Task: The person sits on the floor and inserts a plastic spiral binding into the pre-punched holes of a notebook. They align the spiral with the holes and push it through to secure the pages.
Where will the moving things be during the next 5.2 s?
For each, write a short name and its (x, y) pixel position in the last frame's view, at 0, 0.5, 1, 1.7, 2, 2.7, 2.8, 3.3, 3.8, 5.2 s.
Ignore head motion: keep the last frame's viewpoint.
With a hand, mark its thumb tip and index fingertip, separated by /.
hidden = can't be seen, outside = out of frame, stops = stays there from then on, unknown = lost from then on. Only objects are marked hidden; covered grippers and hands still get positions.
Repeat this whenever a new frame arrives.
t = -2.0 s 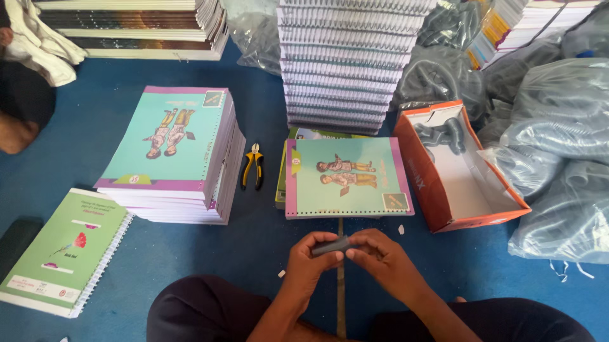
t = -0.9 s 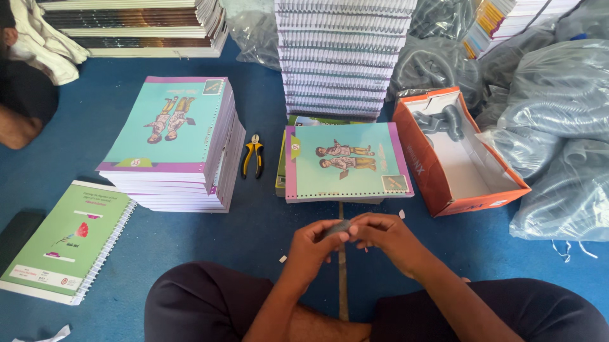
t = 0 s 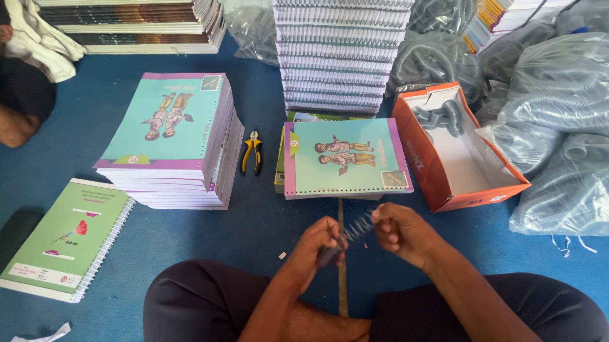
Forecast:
gray translucent plastic spiral binding coil: (341, 242) (338, 235) (330, 229) (329, 228) (338, 228) (343, 216) (344, 217) (352, 224) (332, 204) (350, 221)
left hand: (336, 238)/(336, 236) (336, 233)/(336, 229) (319, 232)/(317, 223) (322, 225)/(326, 225) (331, 220)/(341, 225) (340, 227)/(344, 226) (343, 229)/(344, 225) (340, 235)/(345, 232) (292, 229)/(281, 215) (345, 231)/(346, 233)
right hand: (375, 212)/(389, 221) (389, 199)/(390, 207) (432, 192)/(433, 197) (407, 194)/(407, 200) (367, 205)/(367, 214) (347, 227)/(345, 218) (350, 226)/(348, 223) (397, 191)/(394, 199) (441, 187)/(442, 193) (346, 232)/(346, 222)

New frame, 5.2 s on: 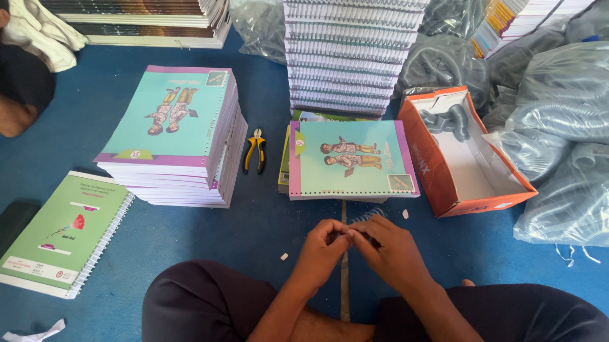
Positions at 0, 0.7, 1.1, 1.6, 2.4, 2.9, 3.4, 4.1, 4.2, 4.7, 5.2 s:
gray translucent plastic spiral binding coil: (356, 225) (365, 229) (348, 204) (354, 209) (364, 232) (362, 227) (374, 223) (376, 205) (378, 213) (367, 223) (361, 229)
left hand: (351, 236)/(351, 237) (351, 236)/(355, 237) (307, 225)/(296, 213) (318, 225)/(313, 218) (361, 239)/(356, 236) (360, 234)/(342, 210) (345, 244)/(359, 240) (322, 221)/(325, 224) (336, 232)/(345, 231) (352, 236)/(359, 238) (365, 242)/(360, 235)
right hand: (352, 236)/(352, 227) (406, 201)/(411, 203) (441, 192)/(441, 199) (427, 196)/(429, 200) (360, 235)/(365, 232) (379, 219)/(381, 222) (418, 199)/(416, 205) (431, 199)/(428, 208) (411, 203)/(409, 213) (377, 228)/(375, 213) (365, 235)/(368, 232)

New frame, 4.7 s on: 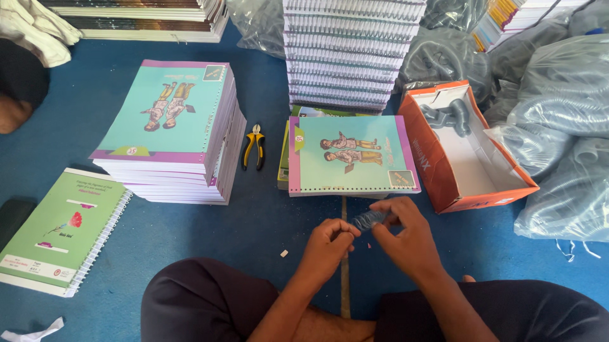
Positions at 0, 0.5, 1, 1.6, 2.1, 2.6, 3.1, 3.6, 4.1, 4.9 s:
gray translucent plastic spiral binding coil: (367, 220) (361, 226) (378, 218) (384, 205) (386, 201) (369, 221) (371, 230) (359, 229) (364, 225) (381, 198)
left hand: (352, 233)/(359, 236) (365, 239)/(360, 232) (361, 234)/(352, 222) (321, 215)/(324, 212) (290, 202)/(289, 201) (349, 228)/(355, 228) (356, 233)/(361, 233) (361, 237)/(345, 213) (361, 240)/(357, 237) (246, 196)/(252, 197)
right hand: (377, 226)/(375, 210) (365, 232)/(368, 229) (400, 205)/(401, 209) (429, 192)/(430, 201) (429, 198)/(429, 212) (375, 217)/(382, 209) (356, 230)/(366, 231) (367, 227)/(373, 230) (372, 224)/(379, 228) (440, 192)/(435, 201)

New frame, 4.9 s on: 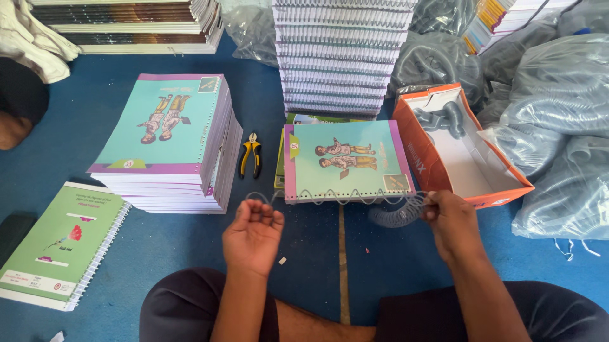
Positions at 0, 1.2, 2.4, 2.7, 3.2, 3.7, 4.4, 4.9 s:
gray translucent plastic spiral binding coil: (376, 201) (357, 223) (347, 235) (334, 233) (294, 242) (273, 226) (284, 233) (279, 225)
left hand: (242, 203)/(248, 204) (331, 219)/(334, 225) (328, 247)/(340, 225) (325, 242)/(318, 221) (313, 225)/(311, 231) (283, 234)/(280, 211) (299, 239)/(294, 229) (289, 223)/(284, 217)
right hand: (434, 194)/(429, 202) (375, 215)/(379, 221) (372, 216)/(367, 219) (361, 216)/(361, 204) (322, 222)/(324, 194) (316, 221)/(313, 224) (318, 225)/(315, 232) (315, 211)/(315, 216)

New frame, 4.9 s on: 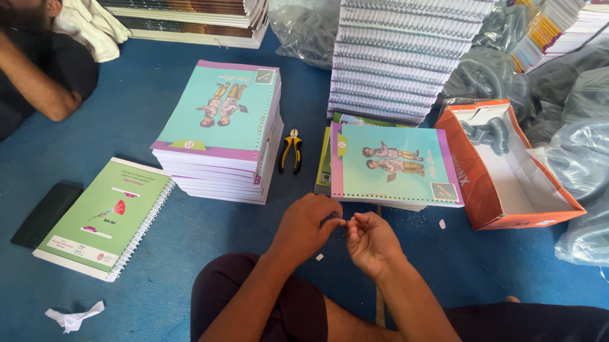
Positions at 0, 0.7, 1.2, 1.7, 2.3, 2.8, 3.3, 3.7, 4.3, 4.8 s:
gray translucent plastic spiral binding coil: (325, 222) (294, 245) (295, 240) (296, 240) (300, 233) (298, 232) (296, 231) (296, 232) (293, 218) (309, 206)
left hand: (341, 222)/(337, 215) (325, 196)/(326, 204) (326, 189)/(330, 195) (327, 190)/(332, 194) (327, 187)/(332, 202) (329, 186)/(330, 200) (327, 184)/(330, 198) (327, 186)/(330, 198) (320, 202)/(318, 188) (321, 195)/(318, 192)
right hand: (357, 213)/(358, 218) (331, 207)/(324, 209) (332, 199)/(326, 203) (335, 200)/(328, 203) (334, 201)/(331, 204) (334, 198)/(325, 203) (331, 195)/(323, 202) (332, 196)/(326, 200) (334, 188)/(327, 205) (330, 199)/(332, 202)

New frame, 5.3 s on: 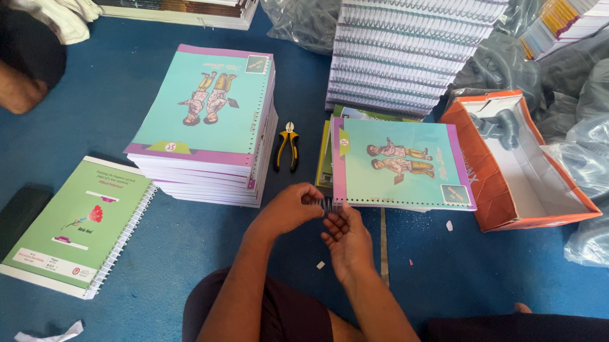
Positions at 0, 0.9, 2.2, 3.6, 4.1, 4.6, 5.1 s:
gray translucent plastic spiral binding coil: (312, 203) (316, 213) (280, 236) (319, 216) (312, 205) (315, 209) (306, 213)
left hand: (320, 213)/(318, 202) (326, 200)/(323, 207) (325, 205)/(319, 196) (327, 204)/(323, 213) (325, 215)/(322, 199) (329, 218)/(319, 197) (329, 221)/(322, 191)

